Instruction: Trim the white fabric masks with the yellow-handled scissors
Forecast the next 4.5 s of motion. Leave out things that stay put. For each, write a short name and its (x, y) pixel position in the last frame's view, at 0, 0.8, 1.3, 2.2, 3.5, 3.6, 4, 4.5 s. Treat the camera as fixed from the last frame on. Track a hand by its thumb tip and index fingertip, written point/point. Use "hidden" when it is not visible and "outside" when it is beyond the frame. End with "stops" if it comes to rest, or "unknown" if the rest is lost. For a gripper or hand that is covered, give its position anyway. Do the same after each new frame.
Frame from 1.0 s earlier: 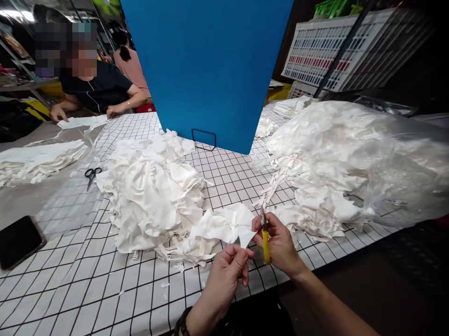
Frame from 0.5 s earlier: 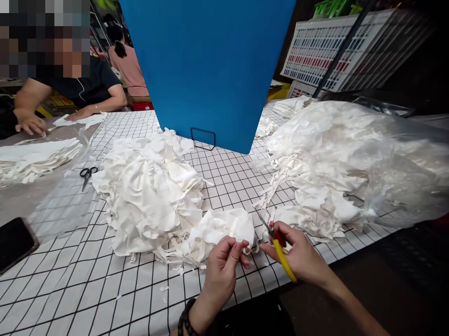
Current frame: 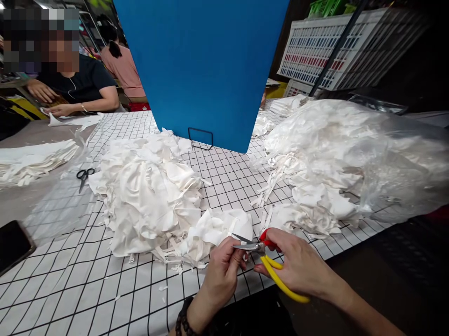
yellow and red handled scissors: (268, 256) (271, 258) (299, 222) (324, 206) (258, 223) (276, 215) (253, 217) (252, 195)
white fabric mask: (222, 231) (223, 231) (229, 222) hidden hidden hidden hidden hidden
white fabric mask: hidden hidden (282, 228) (288, 220) (228, 204) (229, 208) (226, 217) (222, 213)
left hand: (243, 248)/(249, 256) (241, 246)/(248, 254) (214, 225)/(216, 217) (281, 234)/(275, 221) (217, 159)/(212, 164) (214, 157)/(213, 164) (240, 157)/(238, 161) (233, 154)/(226, 156)
right hand: (259, 265)/(270, 252) (261, 259)/(277, 257) (289, 222)/(291, 221) (320, 207)/(321, 201) (241, 223)/(249, 218) (256, 213)/(263, 212) (241, 225)/(243, 212) (242, 211)/(239, 203)

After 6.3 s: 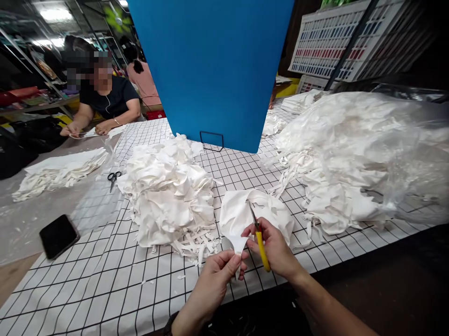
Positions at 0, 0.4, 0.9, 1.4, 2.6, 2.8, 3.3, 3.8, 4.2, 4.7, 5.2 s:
yellow and red handled scissors: (259, 237) (257, 239) (274, 258) (271, 260) (272, 210) (265, 209) (310, 289) (278, 244) (278, 244) (294, 262) (290, 264)
white fabric mask: (254, 219) (255, 216) (255, 216) (254, 217) (240, 223) (237, 224) (240, 231) (234, 230) stops
left hand: (242, 253)/(249, 264) (243, 243)/(247, 252) (244, 242)/(249, 248) (244, 246)/(250, 254) (208, 235)/(203, 238) (222, 250)/(218, 245) (274, 241)/(285, 253) (265, 246)/(270, 254) (261, 243)/(263, 250) (261, 243)/(264, 248) (264, 249)/(266, 253)
right hand: (245, 242)/(250, 235) (243, 246)/(252, 239) (263, 273)/(275, 256) (260, 269)/(273, 259) (270, 211)/(266, 207) (265, 211)/(263, 208) (301, 282)/(302, 284) (268, 241)/(269, 235) (261, 247)/(269, 241) (287, 270)/(292, 256) (280, 270)/(290, 260)

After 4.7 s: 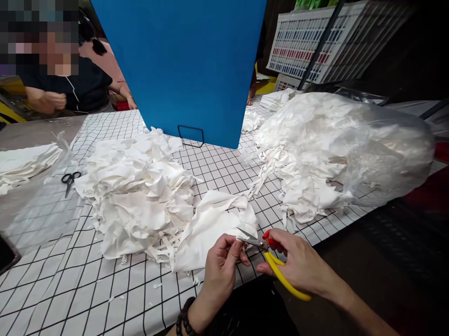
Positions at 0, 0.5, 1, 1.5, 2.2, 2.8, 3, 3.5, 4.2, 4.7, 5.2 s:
yellow and red handled scissors: (271, 255) (267, 258) (265, 259) (267, 259) (275, 250) (270, 262) (268, 260) (267, 262) (270, 262) (294, 228) (301, 184)
white fabric mask: (213, 230) (213, 230) (212, 229) (214, 229) (213, 229) (213, 229) (213, 229) (214, 228) (213, 229) (224, 215) (165, 183)
left hand: (240, 241)/(243, 246) (243, 247)/(245, 250) (242, 247)/(244, 251) (239, 243)/(243, 251) (239, 246)/(244, 252) (240, 248)/(245, 249) (242, 247)/(247, 249) (241, 249)/(247, 255) (240, 248)/(246, 256) (217, 225)/(218, 218) unknown
right hand: (265, 263)/(269, 249) (258, 265)/(268, 254) (255, 272)/(266, 253) (257, 270)/(267, 255) (267, 256)/(279, 247) (261, 268)/(271, 257) (257, 270)/(266, 258) (256, 270)/(269, 265) (259, 266)/(277, 264) (281, 229)/(294, 237) (292, 186)/(301, 185)

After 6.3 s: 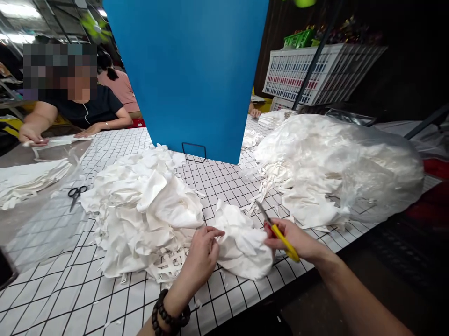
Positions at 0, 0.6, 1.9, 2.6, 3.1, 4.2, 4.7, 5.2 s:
yellow and red handled scissors: (276, 231) (287, 221) (229, 248) (215, 251) (234, 237) (252, 244) (264, 261) (260, 265)
white fabric mask: (242, 243) (256, 237) (242, 222) (247, 221) (249, 220) (254, 218) (248, 221) (247, 222)
left hand: (214, 241)/(224, 233) (224, 196)/(228, 201) (194, 269)/(199, 265) (207, 270)/(199, 262) (226, 255)/(227, 261) unknown
right hand: (266, 243)/(272, 235) (280, 225)/(280, 218) (229, 245)/(229, 245) (220, 256)/(217, 252) (229, 245)/(231, 238) (240, 245)/(243, 239) (259, 273)/(265, 257) (249, 280)/(259, 262)

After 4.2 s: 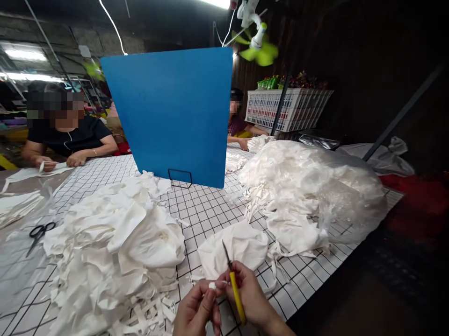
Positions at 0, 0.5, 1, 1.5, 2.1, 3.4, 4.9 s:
yellow and red handled scissors: (234, 281) (246, 303) (242, 309) (243, 313) (253, 291) (253, 250) (232, 253)
white fabric mask: (233, 250) (230, 254) (230, 256) (230, 256) (229, 256) (222, 280) (223, 294)
right hand: (220, 284)/(225, 276) (241, 320)/(248, 297) (230, 331)/(242, 304) (235, 323)/(247, 314) (237, 301)/(250, 302) (240, 259)/(244, 250) (230, 254)/(229, 247)

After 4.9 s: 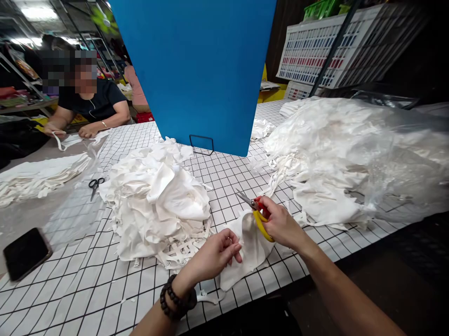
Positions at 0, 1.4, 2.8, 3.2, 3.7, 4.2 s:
yellow and red handled scissors: (257, 215) (267, 256) (309, 207) (278, 212) (284, 217) (253, 236)
white fabric mask: (247, 246) (241, 249) (179, 188) stops
white fabric mask: (325, 206) (325, 206) (338, 204) (277, 242) (246, 227) (251, 223)
left hand: (244, 246)/(241, 250) (240, 245)/(246, 253) (191, 172)/(179, 162) (267, 222)/(266, 223) (219, 215)/(222, 214) (221, 201)/(225, 203)
right hand: (256, 216)/(254, 210) (255, 269)/(268, 253) (306, 209)/(309, 205) (270, 217)/(271, 210) (283, 222)/(283, 215) (253, 242)/(255, 235)

